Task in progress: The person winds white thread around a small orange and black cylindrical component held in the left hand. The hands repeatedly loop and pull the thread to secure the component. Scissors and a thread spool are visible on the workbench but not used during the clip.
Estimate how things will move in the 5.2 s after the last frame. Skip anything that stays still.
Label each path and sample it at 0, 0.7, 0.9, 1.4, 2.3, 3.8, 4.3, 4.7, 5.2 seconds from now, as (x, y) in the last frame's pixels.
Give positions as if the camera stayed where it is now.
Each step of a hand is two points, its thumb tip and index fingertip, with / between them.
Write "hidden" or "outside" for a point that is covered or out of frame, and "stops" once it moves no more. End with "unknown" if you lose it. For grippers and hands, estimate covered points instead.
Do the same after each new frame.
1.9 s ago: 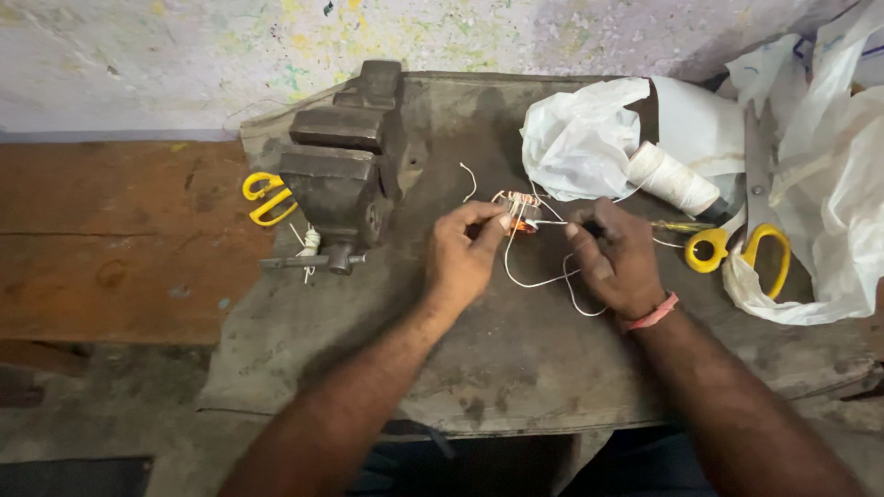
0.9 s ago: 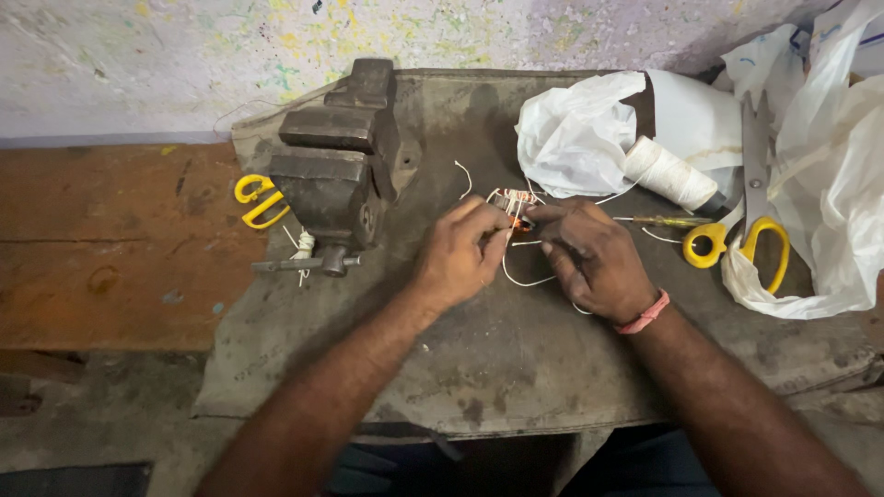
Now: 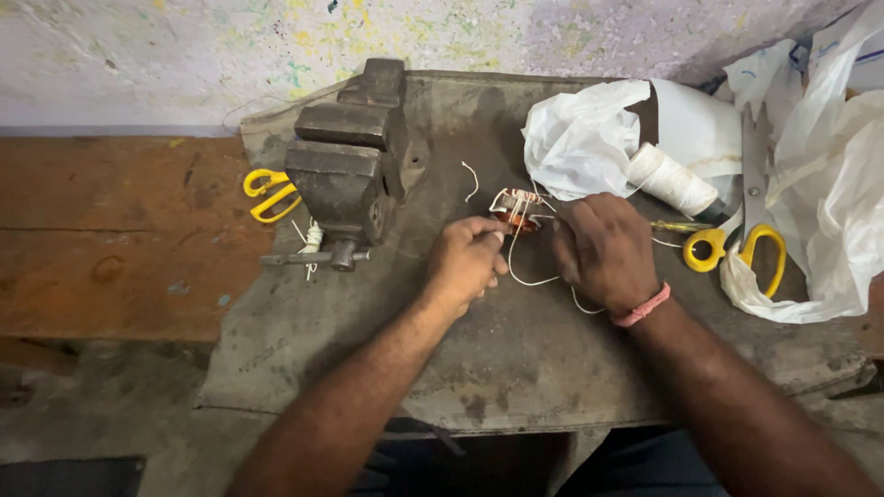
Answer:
orange and black motor stator coil: (517, 211) (512, 213) (511, 210) (513, 211) (513, 213) (525, 213) (525, 216) (526, 216) (513, 234)
white thread: (525, 283) (521, 283) (520, 281) (525, 283) (522, 350) (503, 296) (527, 293) (529, 296) (600, 203)
left hand: (499, 234)/(507, 231) (499, 233)/(510, 226) (504, 235)/(517, 225) (515, 231)/(525, 229) outside/(483, 496) (531, 185)/(522, 193) (530, 185)/(521, 195) (531, 182)/(519, 195) (562, 197)/(545, 212)
right hand: (556, 228)/(565, 220) (538, 237)/(536, 220) (539, 233)/(527, 211) (541, 235)/(527, 210) (532, 307)/(516, 280) (500, 319)/(507, 314) (533, 271)/(518, 304) (527, 270)/(513, 295) (588, 157)/(567, 180)

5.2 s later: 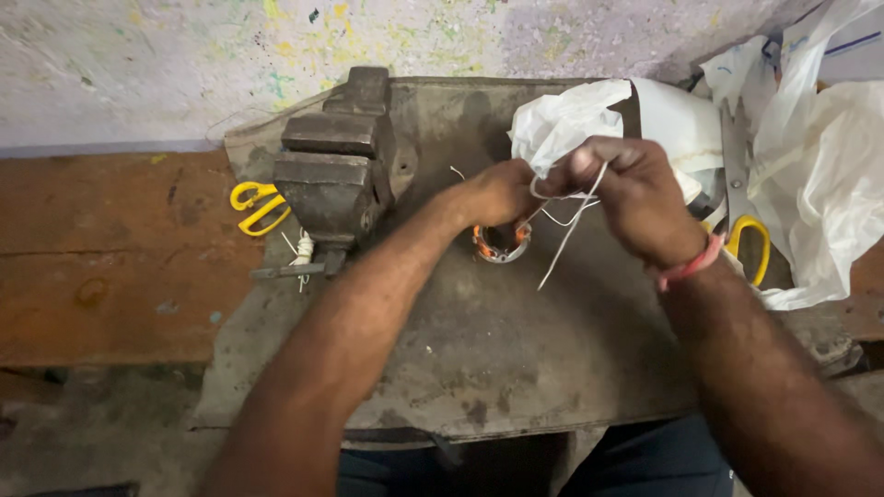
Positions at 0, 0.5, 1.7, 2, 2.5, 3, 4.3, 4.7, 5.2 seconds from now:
orange and black motor stator coil: (501, 235) (509, 230) (518, 218) stops
white thread: (584, 202) (592, 252) (502, 339) (491, 355) (485, 341) (486, 323) (520, 323) stops
left hand: (547, 196)/(532, 212) (540, 175)/(532, 170) (500, 291)/(509, 286) (477, 310)/(491, 301) (482, 281)/(492, 269) (482, 287)/(494, 277) (508, 267)/(517, 229) (510, 253)/(520, 236) (510, 253)/(514, 243)
right hand: (570, 156)/(550, 180) (595, 232)/(577, 248) (519, 416)/(500, 380) (592, 310)/(599, 295) (514, 256)/(511, 187) (526, 252)/(511, 189) (545, 273)/(526, 249) (528, 305)/(525, 287) (543, 269)/(531, 285)

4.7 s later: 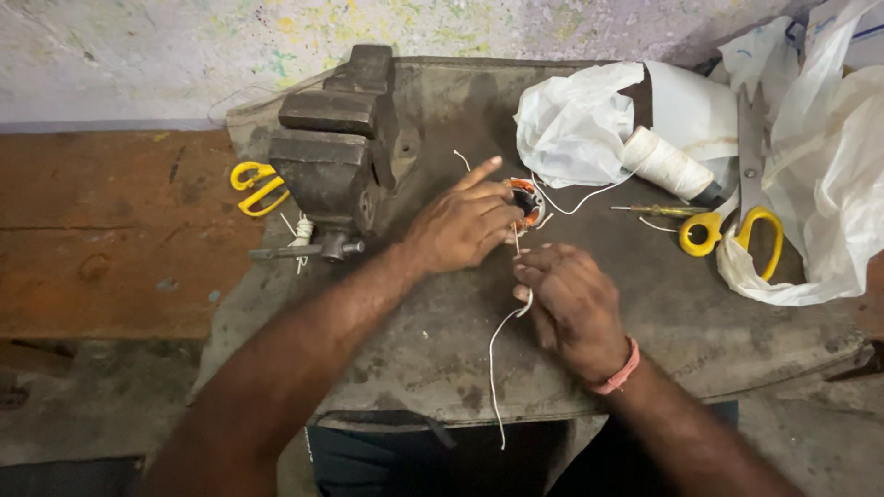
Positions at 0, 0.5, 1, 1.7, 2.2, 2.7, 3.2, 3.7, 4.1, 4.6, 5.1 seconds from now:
white thread: (517, 312) (523, 310) (514, 311) (510, 314) (529, 304) (521, 299) (484, 312) (496, 317) (486, 338) stops
left hand: (507, 239)/(518, 221) (508, 238)/(512, 228) (510, 237)/(512, 223) (512, 236)/(516, 220) (511, 234)/(513, 224) (506, 234)/(506, 225) (507, 238)/(519, 224) (499, 227)/(512, 221) (501, 230)/(509, 223) (493, 236)/(506, 228) (496, 244)/(496, 233)
right hand: (523, 291)/(519, 272) (539, 254)/(527, 271) (532, 273)/(530, 272) (522, 306)/(528, 298) (553, 237)/(536, 263) (537, 250)/(522, 275) (474, 309)/(483, 306) (484, 344)/(473, 331) (523, 302)/(525, 322) (526, 237)/(531, 242) (574, 213)/(565, 219)

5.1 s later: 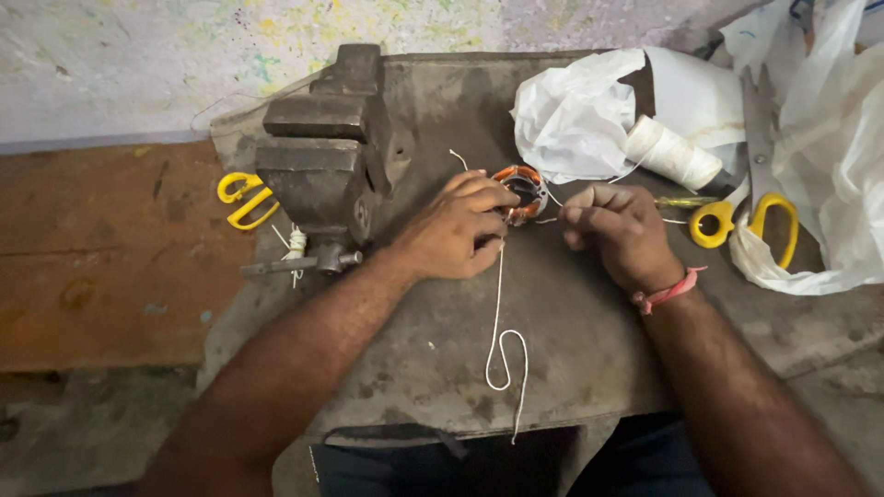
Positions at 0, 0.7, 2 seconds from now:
left hand: (500, 247)/(500, 235) (541, 222)/(555, 194) (500, 181)/(500, 178)
right hand: (579, 213)/(570, 219) (585, 195)/(577, 195) (600, 189)/(602, 201)

